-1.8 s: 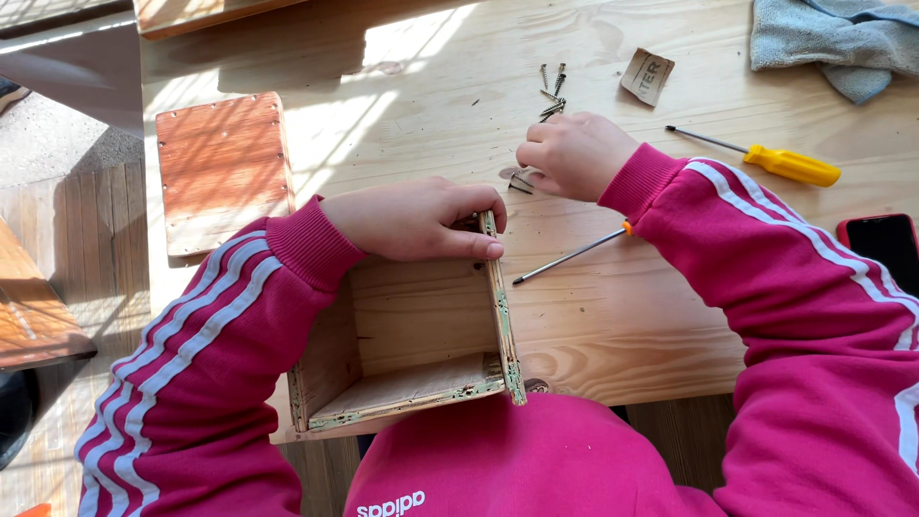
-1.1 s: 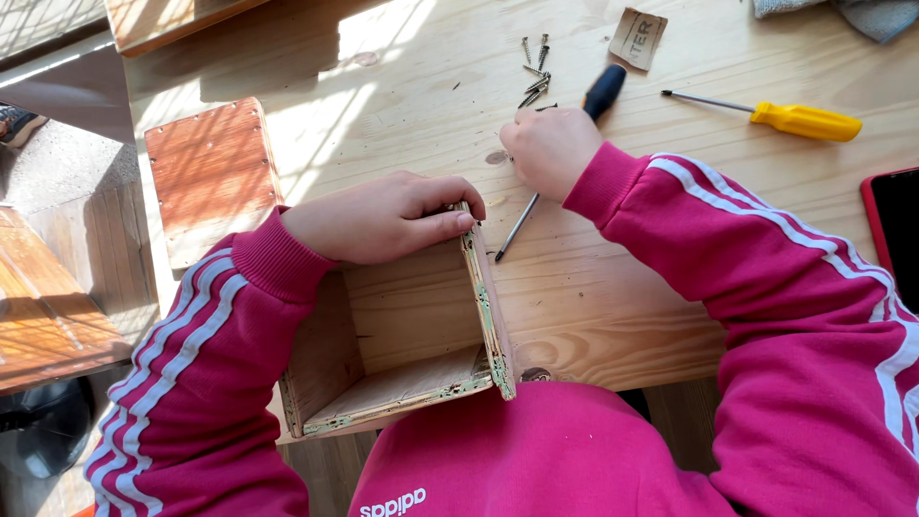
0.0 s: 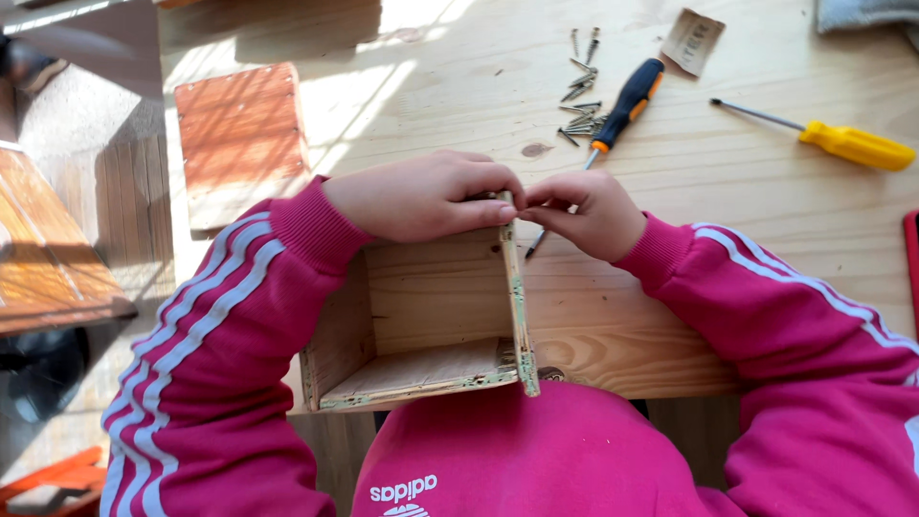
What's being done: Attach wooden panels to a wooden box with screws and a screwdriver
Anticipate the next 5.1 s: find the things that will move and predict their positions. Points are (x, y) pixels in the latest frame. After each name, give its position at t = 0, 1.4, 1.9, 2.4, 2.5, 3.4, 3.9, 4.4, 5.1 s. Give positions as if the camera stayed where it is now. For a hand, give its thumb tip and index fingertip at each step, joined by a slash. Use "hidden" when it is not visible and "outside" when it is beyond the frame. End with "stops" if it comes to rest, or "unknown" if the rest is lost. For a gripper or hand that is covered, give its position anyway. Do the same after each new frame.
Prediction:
black and orange screwdriver: (600, 148) (707, 165) (700, 168) (690, 164) (687, 160) (686, 162) (692, 165) (686, 166) (694, 166)
right hand: (522, 214)/(517, 203) (798, 154)/(806, 112) (787, 120)/(808, 125) (775, 133)/(798, 121) (785, 141)/(800, 114) (796, 129)/(778, 127) (805, 149)/(800, 123) (794, 140)/(794, 124) (827, 133)/(822, 125)

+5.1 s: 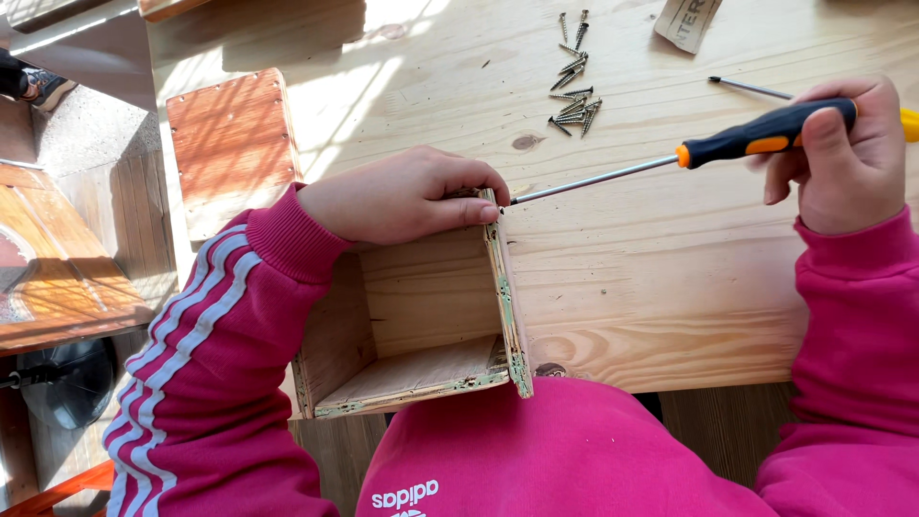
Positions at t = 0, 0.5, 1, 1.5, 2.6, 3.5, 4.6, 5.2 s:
black and orange screwdriver: (685, 155) (678, 157) (675, 160) (676, 165) (641, 198) (579, 143) stops
metal screw: hidden hidden hidden hidden hidden (558, 124) (508, 203) (510, 200)
left hand: (495, 213)/(504, 209) (496, 214)/(505, 212) (496, 216)/(505, 213) (496, 215)/(505, 212) (484, 219)/(493, 212) (487, 195)/(501, 197) (475, 210)/(493, 205) (476, 209)/(493, 194)
right hand: (824, 113)/(821, 103) (801, 131)/(802, 102) (785, 110)/(777, 132) (781, 107)/(775, 121) (707, 173)/(713, 139) (551, 127)/(560, 124) (516, 211)/(524, 199) (527, 202)/(531, 191)

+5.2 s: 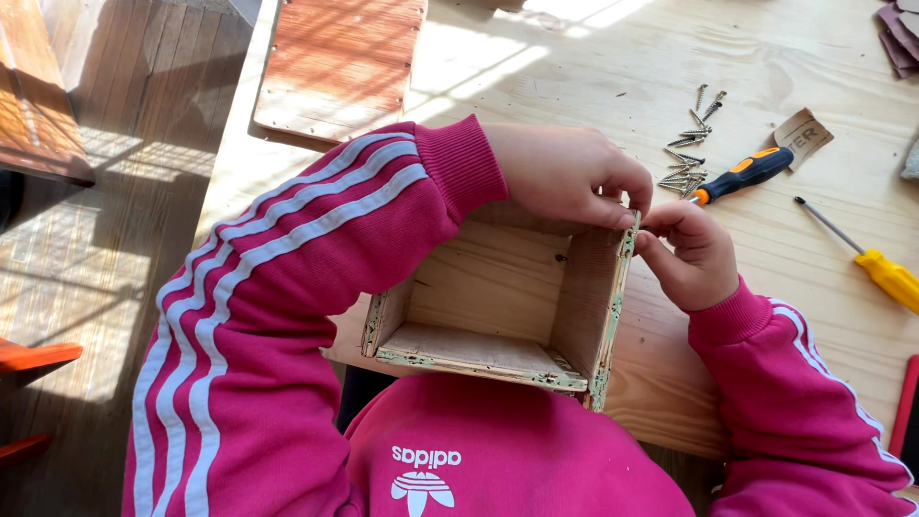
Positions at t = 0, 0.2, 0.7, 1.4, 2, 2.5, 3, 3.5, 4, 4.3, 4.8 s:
black and orange screwdriver: (701, 197) (701, 197) (701, 197) (761, 238) (812, 262) (803, 263) (806, 260) (783, 260) (800, 261) (801, 259) (786, 255)
left hand: (632, 220)/(643, 214) (632, 224)/(639, 219) (635, 223)/(639, 221) (654, 222)/(654, 220) (668, 223)/(664, 220) (667, 222)/(664, 222) stops
right hand: (634, 233)/(641, 224) (634, 227)/(628, 235) (684, 200)/(668, 189) (821, 261)/(841, 225) outside (918, 260)/outside outside (877, 247)/(889, 261) outside/(904, 254) outside/(903, 256) (906, 274)/(904, 251)

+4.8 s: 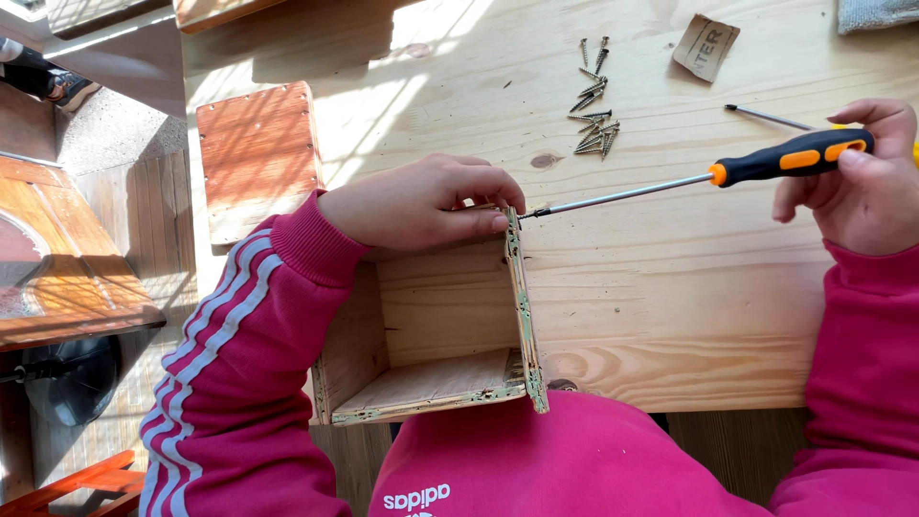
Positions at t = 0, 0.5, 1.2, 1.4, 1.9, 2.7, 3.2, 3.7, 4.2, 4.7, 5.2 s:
right hand: (845, 149)/(836, 125) (862, 124)/(833, 133) (843, 128)/(827, 124) (842, 158)/(840, 126) (857, 148)/(847, 127) (851, 150)/(827, 121) (859, 133)/(821, 154) (861, 136)/(814, 132) (831, 161)/(817, 134) (842, 144)/(825, 134) (842, 171)/(838, 143)

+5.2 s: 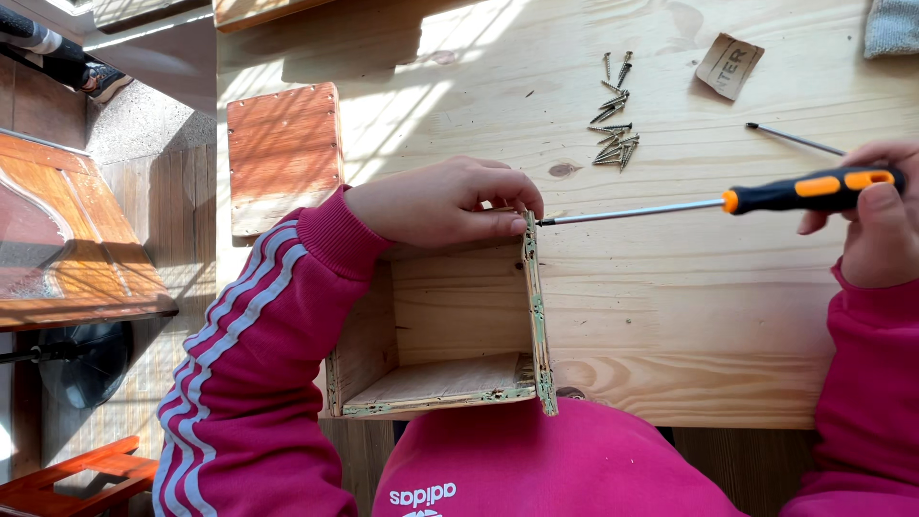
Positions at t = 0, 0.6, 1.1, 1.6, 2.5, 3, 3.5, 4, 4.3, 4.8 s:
black and orange screwdriver: (729, 201) (724, 192) (759, 191) (738, 188) (719, 202) (705, 212) (652, 216) stops
metal screw: hidden hidden hidden hidden hidden hidden hidden (629, 163) (651, 156) (554, 229)
left hand: (525, 227)/(536, 220) (530, 221)/(532, 211) (518, 219)/(519, 223) (518, 220)/(512, 228) (535, 217)/(525, 221) (540, 212)/(548, 216) (539, 212)/(546, 216) (539, 216)/(545, 221) (543, 216)/(549, 222) (557, 206)/(563, 212)
right hand: (866, 190)/(862, 163) (835, 179)/(838, 148) (884, 171)/(851, 167) (842, 177)/(825, 157) (810, 178)/(808, 180) (811, 193)/(827, 180) (704, 232)/(718, 197) (645, 141)/(647, 145) (657, 154)/(664, 154) (562, 225)/(566, 226)

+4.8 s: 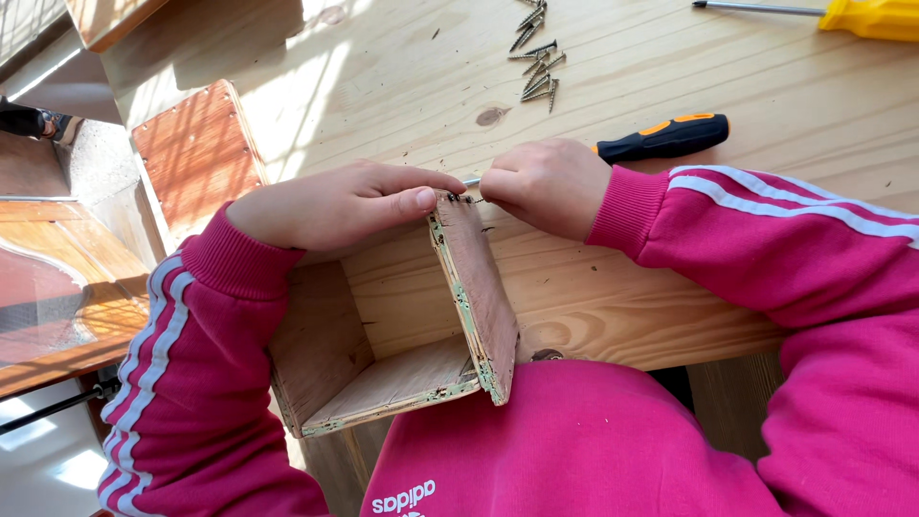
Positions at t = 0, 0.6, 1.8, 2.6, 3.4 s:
black and orange screwdriver: (600, 151) (600, 151) (646, 133) (645, 129) (636, 158)
left hand: (441, 191)/(470, 185) (442, 200)/(474, 196) (432, 206)/(463, 198) stops
right hand: (494, 188)/(498, 188) (474, 204)/(481, 195) (672, 134)/(658, 116) (658, 123)/(659, 111) (689, 122)/(687, 88)

